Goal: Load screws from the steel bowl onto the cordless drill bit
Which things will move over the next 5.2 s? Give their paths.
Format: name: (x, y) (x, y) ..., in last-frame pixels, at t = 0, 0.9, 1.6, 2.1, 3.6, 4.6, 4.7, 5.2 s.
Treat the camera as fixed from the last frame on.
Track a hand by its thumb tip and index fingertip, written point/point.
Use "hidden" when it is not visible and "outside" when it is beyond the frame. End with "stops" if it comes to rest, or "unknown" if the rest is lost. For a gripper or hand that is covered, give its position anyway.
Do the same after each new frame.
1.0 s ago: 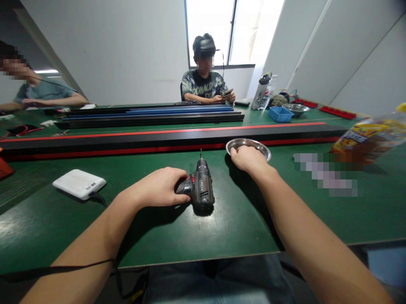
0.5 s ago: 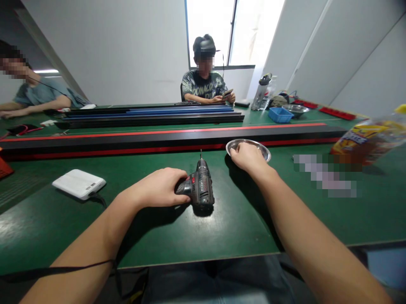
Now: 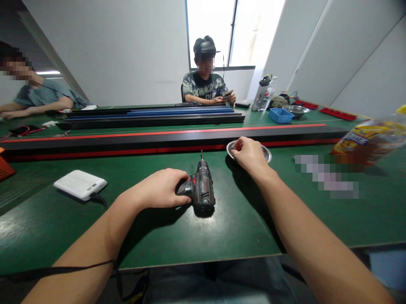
black cordless drill: (202, 188) (200, 204) stops
small dark screw: (233, 147) (205, 157) stops
left hand: (190, 200)/(186, 188) (186, 220)/(189, 199) (184, 223)/(191, 199) (184, 223)/(190, 198) (185, 223)/(190, 198) (186, 223)/(190, 198) (186, 223)/(190, 198) (184, 221)/(188, 200)
right hand: (235, 150)/(234, 148) (206, 157)/(205, 159) (207, 149)/(204, 160) (205, 148)/(201, 159) (209, 145)/(202, 154) stops

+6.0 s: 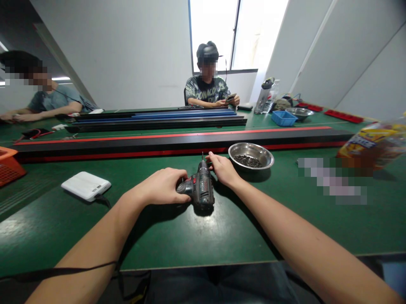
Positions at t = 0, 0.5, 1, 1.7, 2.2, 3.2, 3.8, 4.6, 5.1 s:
black cordless drill: (201, 187) (202, 184) (201, 183) (200, 183) (200, 185) (202, 188) (201, 189) (202, 195) (203, 206)
small dark screw: hidden hidden hidden hidden hidden hidden (226, 147) (209, 159) (212, 162)
left hand: (189, 199)/(185, 187) (188, 194)/(186, 183) (189, 193)/(185, 184) (189, 193)/(185, 184) (187, 196)/(186, 185) (188, 200)/(184, 190) (188, 199)/(184, 190) (189, 206)/(185, 194) (190, 216)/(189, 197)
right hand: (209, 152)/(204, 163) (205, 156)/(201, 164) (203, 159)/(200, 161) (203, 160)/(200, 159) (225, 146)/(228, 146) (234, 149)/(238, 153) (227, 147)/(227, 151) (220, 146)/(215, 151) (219, 145)/(213, 150)

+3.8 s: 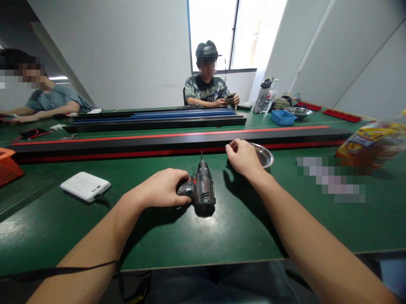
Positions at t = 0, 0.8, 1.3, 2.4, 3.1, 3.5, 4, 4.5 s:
black cordless drill: (202, 188) (202, 195) (204, 206) (203, 203) (202, 204) (203, 204) (203, 203) (201, 185)
small dark screw: (226, 147) (210, 159) (212, 161) hidden (207, 158) (208, 159) (209, 159) hidden
left hand: (189, 199)/(185, 189) (190, 206)/(186, 194) (191, 216)/(190, 197) (191, 220)/(191, 200) (189, 217)/(187, 198) (190, 217)/(188, 197) (190, 217)/(186, 197) (191, 198)/(185, 186)
right hand: (227, 146)/(227, 150) (220, 145)/(216, 151) (219, 145)/(214, 150) (206, 169)/(199, 163) (210, 163)/(204, 156) (215, 166)/(206, 153) (212, 163)/(205, 157) (210, 162)/(205, 156)

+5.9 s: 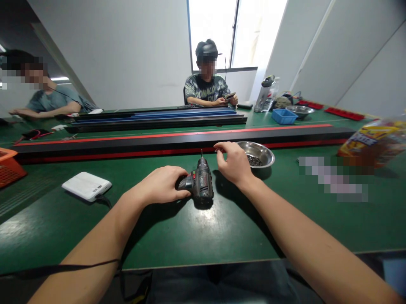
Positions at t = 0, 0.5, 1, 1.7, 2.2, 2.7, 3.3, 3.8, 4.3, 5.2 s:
black cordless drill: (201, 182) (202, 186) (201, 186) (202, 186) (201, 186) (201, 186) (200, 199) (199, 202) stops
small dark screw: hidden hidden hidden hidden (234, 149) (229, 146) (208, 158) stops
left hand: (188, 193)/(187, 181) (189, 197)/(186, 188) (190, 197)/(185, 188) (190, 197)/(185, 188) (189, 198)/(186, 188) (189, 198)/(185, 188) (184, 212)/(186, 196) stops
right hand: (219, 152)/(213, 149) (235, 151)/(242, 156) (231, 150)/(239, 161) (239, 152)/(238, 154) (237, 151)/(233, 149) (231, 147)/(226, 145) (210, 154)/(207, 159) (211, 149)/(207, 160) (209, 149)/(205, 160) (209, 150)/(204, 158)

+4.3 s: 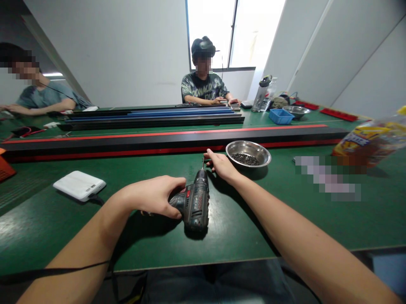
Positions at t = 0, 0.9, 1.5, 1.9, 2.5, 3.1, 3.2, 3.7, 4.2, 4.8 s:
black cordless drill: (195, 203) (195, 204) (195, 205) (195, 204) (195, 204) (195, 205) (195, 205) (195, 204) (197, 192) (197, 184)
left hand: (180, 216)/(182, 198) (180, 217)/(181, 198) (179, 217)/(182, 198) (180, 218)/(182, 198) (180, 217)/(183, 199) (179, 217)/(182, 198) (179, 217)/(183, 198) (181, 218)/(182, 198) (186, 205)/(180, 191) (186, 195)/(185, 183)
right hand: (206, 149)/(203, 160) (207, 150)/(202, 157) (207, 149)/(202, 156) (207, 149)/(201, 157) (207, 148)/(200, 153) (205, 148)/(198, 156) (205, 148)/(199, 156) (207, 148)/(203, 158) (206, 150)/(201, 159) (200, 160)/(196, 161)

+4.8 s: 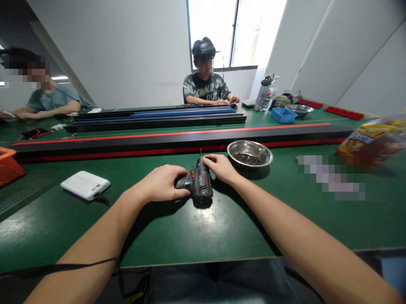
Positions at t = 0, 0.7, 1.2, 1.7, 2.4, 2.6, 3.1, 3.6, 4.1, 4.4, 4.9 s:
black cordless drill: (200, 182) (200, 182) (200, 182) (200, 182) (200, 184) (200, 189) stops
left hand: (189, 193)/(188, 181) (189, 192)/(186, 182) (190, 192)/(185, 183) (189, 192)/(185, 183) (188, 195)/(185, 185) (188, 201)/(185, 189) stops
right hand: (202, 159)/(199, 160) (201, 159)/(199, 160) (201, 159)/(199, 160) (201, 160)/(199, 160) (225, 147)/(236, 146) (226, 151)/(240, 157) (225, 152)/(238, 161) (227, 150)/(237, 159) (240, 150)/(237, 145) (236, 148)/(232, 145) (236, 146)/(233, 146)

